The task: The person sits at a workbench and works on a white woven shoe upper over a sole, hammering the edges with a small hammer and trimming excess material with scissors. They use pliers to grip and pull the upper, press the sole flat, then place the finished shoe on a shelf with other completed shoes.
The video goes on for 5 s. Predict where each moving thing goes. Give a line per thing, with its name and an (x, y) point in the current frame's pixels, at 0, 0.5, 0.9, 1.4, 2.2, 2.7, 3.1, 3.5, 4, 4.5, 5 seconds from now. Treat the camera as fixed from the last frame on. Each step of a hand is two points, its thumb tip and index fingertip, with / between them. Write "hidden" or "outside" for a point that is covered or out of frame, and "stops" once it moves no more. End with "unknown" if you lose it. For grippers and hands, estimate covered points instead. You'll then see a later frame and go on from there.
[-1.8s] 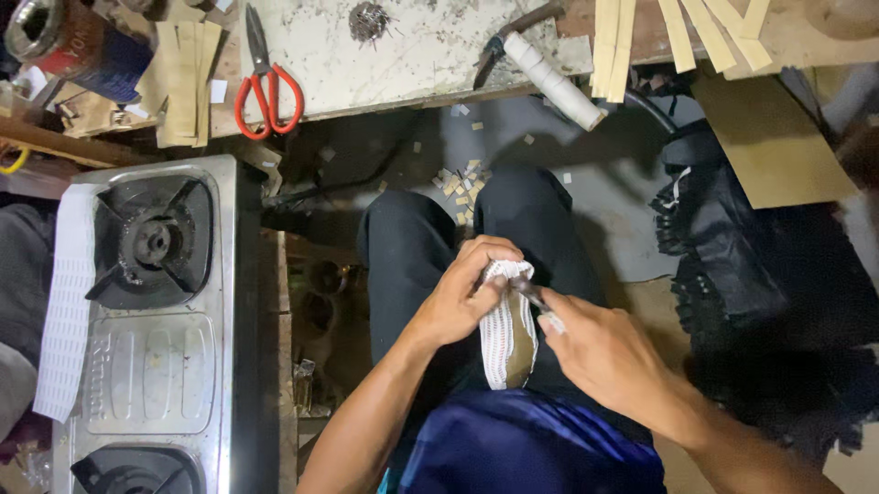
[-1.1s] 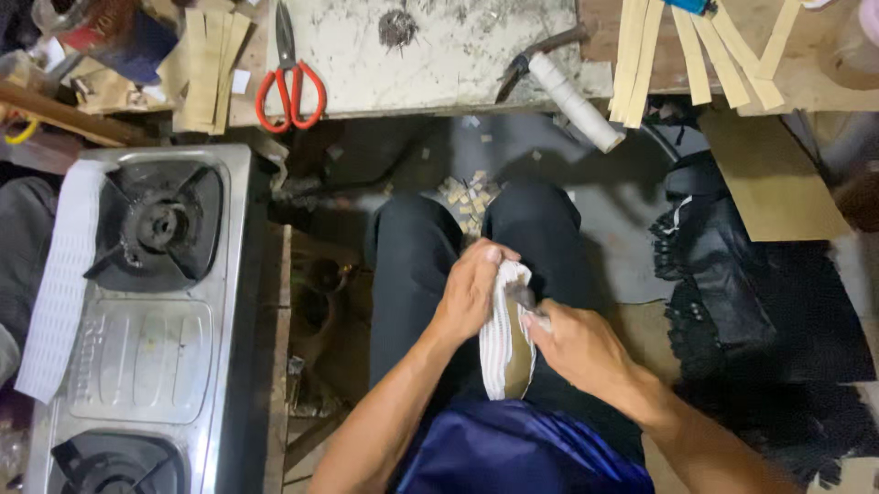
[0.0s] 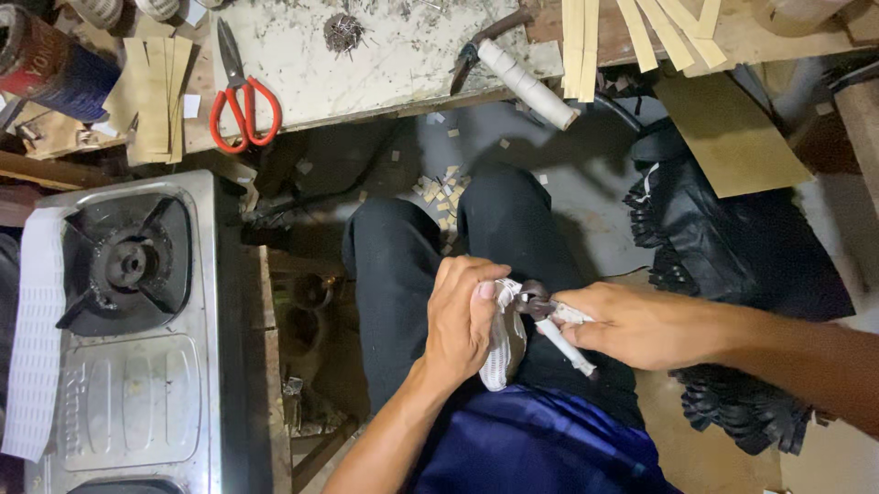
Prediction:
white woven shoe on a last: (503, 333) (483, 325) (413, 258) (414, 273) (415, 277) (416, 278) (414, 272) (467, 248) stops
pliers with white-wrapped handles: (555, 318) (511, 304) (433, 270) (455, 334) (441, 332) (446, 348) (471, 359) (501, 360) stops
left hand: (490, 281)/(503, 271) (457, 278)/(471, 266) (392, 263)/(385, 230) (397, 293)/(398, 261) (404, 309)/(404, 278) (402, 314)/(401, 288) (367, 303)/(375, 284) (399, 263)/(413, 244) (423, 303)/(409, 253) (425, 302)/(416, 260) (425, 293)/(415, 258)
right hand: (568, 336)/(567, 334) (531, 329)/(511, 288) (469, 281)/(440, 245) (458, 336)/(448, 334) (452, 347)/(446, 322) (446, 356)/(440, 353) (499, 367)/(469, 342) (443, 298)/(438, 272) (424, 277)/(420, 261) (432, 276)/(428, 262) (531, 92)/(535, 54)

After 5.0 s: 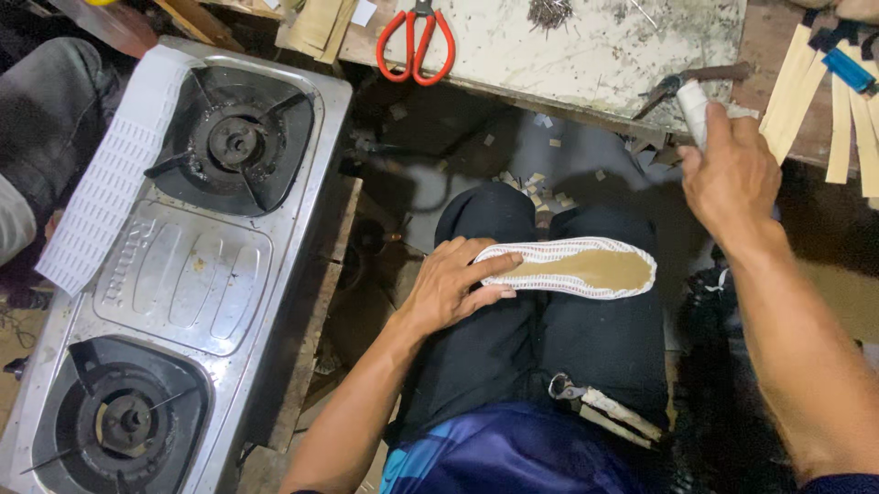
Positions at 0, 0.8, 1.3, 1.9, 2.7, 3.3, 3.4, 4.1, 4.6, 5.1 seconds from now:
white woven shoe on a last: (566, 269) (564, 266) (565, 267) (559, 258) (562, 262) (558, 260) (557, 260) (544, 261) (558, 263) (556, 265)
hammer with white-wrapped handle: (698, 115) (594, 342) (612, 370) (562, 304) (568, 324) (615, 328) (633, 377) (616, 287) (660, 300) (828, 343)
left hand: (507, 297)/(515, 259) (505, 298)/(503, 247) (509, 298)/(496, 242) (509, 286)/(496, 231) (510, 286)/(497, 234) (512, 288)/(492, 228) (511, 289)/(492, 230) (488, 296)/(492, 243) (528, 259)/(540, 226) (522, 264)/(535, 230)
right hand: (687, 146)/(714, 112) (567, 356)/(569, 337) (575, 378)/(582, 354) (545, 322)/(550, 283) (547, 323)/(555, 291) (587, 349)/(595, 321) (590, 356)/(592, 327) (606, 320)/(619, 285) (635, 328)/(647, 303) (744, 335)/(754, 310)

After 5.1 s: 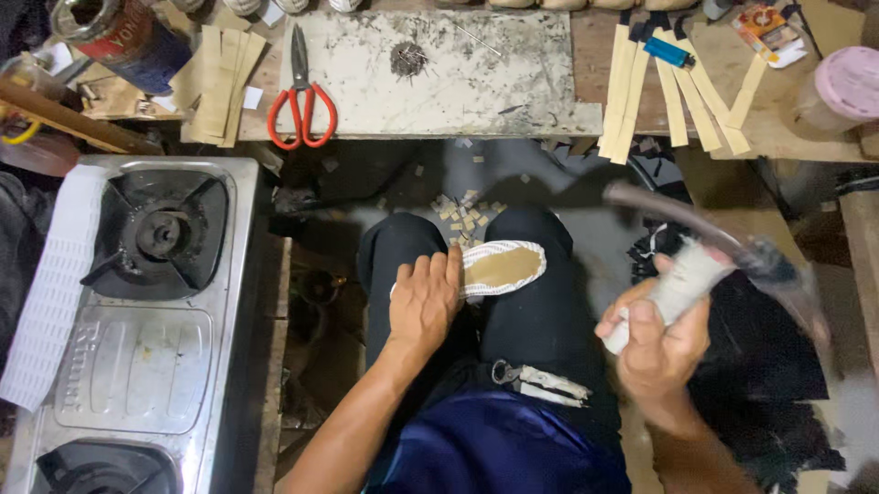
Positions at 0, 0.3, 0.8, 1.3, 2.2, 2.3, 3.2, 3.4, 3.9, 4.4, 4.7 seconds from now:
white woven shoe on a last: (481, 272) (482, 271) (491, 301) (515, 328) (536, 315) (537, 314) (553, 311) stops
hammer with white-wrapped handle: (683, 285) (613, 273) (618, 256) (537, 115) (550, 105) stops
cream strap with buckle and black tip: (747, 91) (747, 91) (747, 91) (747, 91) (750, 83) (733, 82) (508, 279) (514, 293) (543, 323) (538, 328) (538, 331)
left hand: (451, 279)/(453, 245) (451, 277)/(453, 243) (479, 328)/(473, 301) (494, 376)/(485, 314) (543, 379)/(502, 297) (543, 376)/(502, 298) (480, 276)/(490, 265) (494, 289)/(504, 281) (487, 319)/(494, 322) (491, 335)/(486, 346) (496, 337)/(487, 350)
right hand: (625, 296)/(633, 271) (591, 295)/(596, 276) (597, 280)/(600, 270) (539, 155)/(535, 112) (719, 113)/(742, 107) (721, 116)/(741, 111) (565, 333)/(551, 313) (566, 347)/(560, 339) (609, 351)/(601, 356) (580, 366)/(574, 370) (567, 360)/(565, 365)

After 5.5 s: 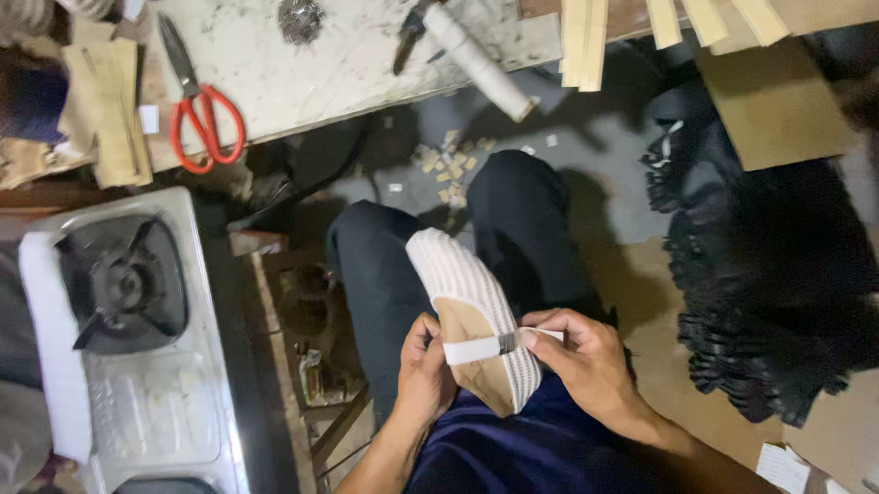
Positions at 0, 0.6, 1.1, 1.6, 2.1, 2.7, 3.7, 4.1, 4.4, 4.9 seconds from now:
white woven shoe on a last: (474, 320) (433, 368) (438, 416) (454, 452) (513, 266) (545, 280) (556, 250) (527, 190) (453, 241) (456, 235)
cream strap with buckle and black tip: (489, 347) (475, 418) (515, 442) (514, 370) (513, 311) (551, 298) (544, 307) (480, 264) (428, 266) (440, 257)
left hand: (446, 333)/(442, 340) (424, 362)/(443, 349) (450, 389)/(450, 384) (459, 376)/(465, 391) (476, 283)/(472, 293) (515, 300)/(507, 311) (528, 307)/(522, 265) (489, 273)/(464, 217) (437, 283)/(418, 222) (439, 274)/(416, 220)
right hand: (529, 338)/(527, 335) (518, 384)/(517, 375) (525, 445)/(519, 420) (535, 443)/(469, 346) (534, 316)/(535, 254) (572, 283)/(550, 250) (581, 289)/(569, 210) (631, 252)/(637, 219) (473, 290)/(464, 269) (434, 270)/(416, 260)

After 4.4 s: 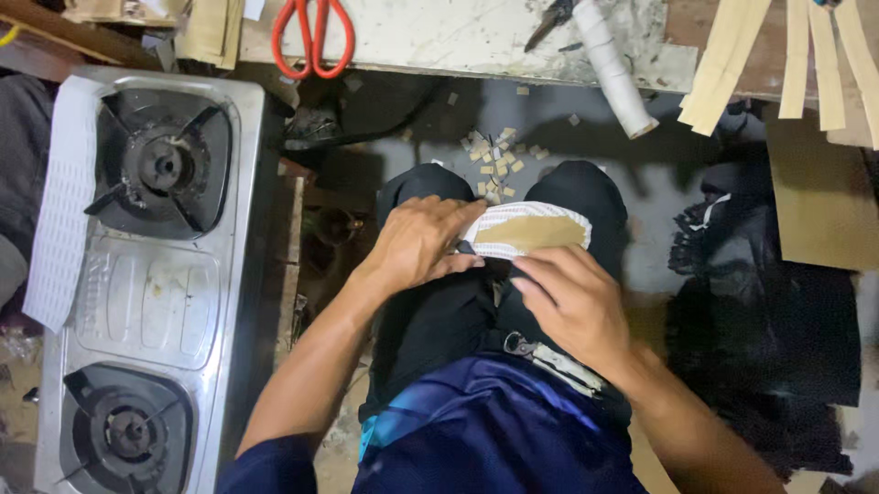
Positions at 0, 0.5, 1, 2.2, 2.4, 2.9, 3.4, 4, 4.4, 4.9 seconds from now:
hammer with white-wrapped handle: (607, 60) (607, 60) (607, 60) (597, 43) (604, 42) (528, 271) (534, 268) (595, 293) (605, 288) (606, 281)
cream strap with buckle and black tip: (466, 248) (476, 245) (484, 240) (483, 228) (482, 227) hidden hidden (473, 250) stops
left hand: (479, 266)/(482, 202) (481, 259)/(480, 200) (487, 258)/(485, 197) (499, 253)/(488, 204) (497, 251)/(486, 200) (494, 251)/(481, 200) (494, 251)/(485, 201) (433, 199)/(434, 179) (240, 33)/(226, 23) (216, 30)/(225, 40)
right hand: (520, 284)/(521, 261) (485, 253)/(472, 238) (485, 247)/(484, 229) (594, 86)/(618, 44) (610, 73)/(628, 15) (528, 292)/(537, 257) (532, 282)/(546, 257) (576, 307)/(599, 288) (581, 295)/(606, 251) (576, 279)/(604, 245)

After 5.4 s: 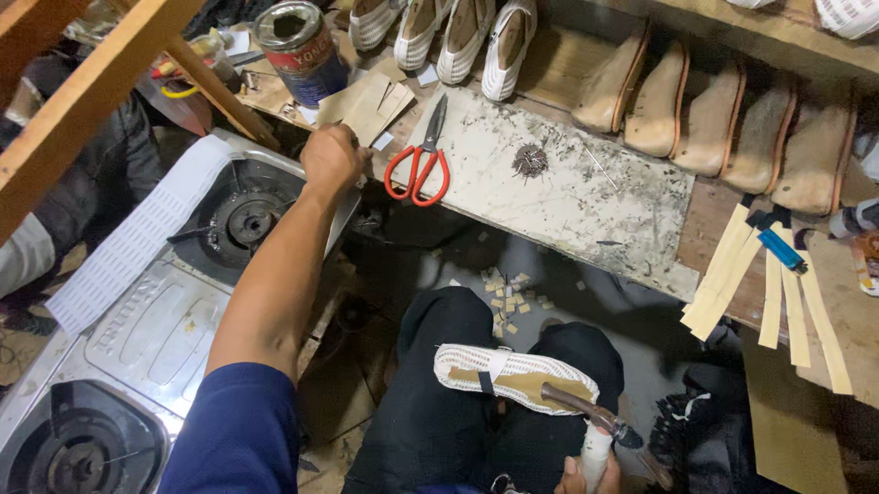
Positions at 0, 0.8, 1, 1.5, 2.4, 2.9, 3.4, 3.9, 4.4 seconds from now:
white woven shoe on a last: (516, 379) (516, 379) (516, 379) (512, 381) (516, 376) (519, 363) stops
hammer with white-wrapped handle: (596, 450) (596, 447) (608, 447) (632, 424) (650, 413) (617, 379) (616, 378) outside outside
tan cardboard strip: (368, 113) (397, 128) (472, 265) (497, 405) (535, 389) (524, 369) stops
left hand: (371, 152)/(355, 141) (377, 174)/(359, 170) (418, 293)/(410, 279) (445, 400)/(450, 387) (448, 370)/(453, 340) (456, 331)/(472, 320) (471, 343)/(472, 324) stops
right hand: (564, 436)/(592, 415) (569, 454)/(591, 442) (578, 454)/(591, 438) (589, 434)/(618, 411) (612, 423)/(629, 399) (586, 387)/(606, 372) (585, 388)/(604, 374) outside/(659, 469) (575, 483)/(585, 461)

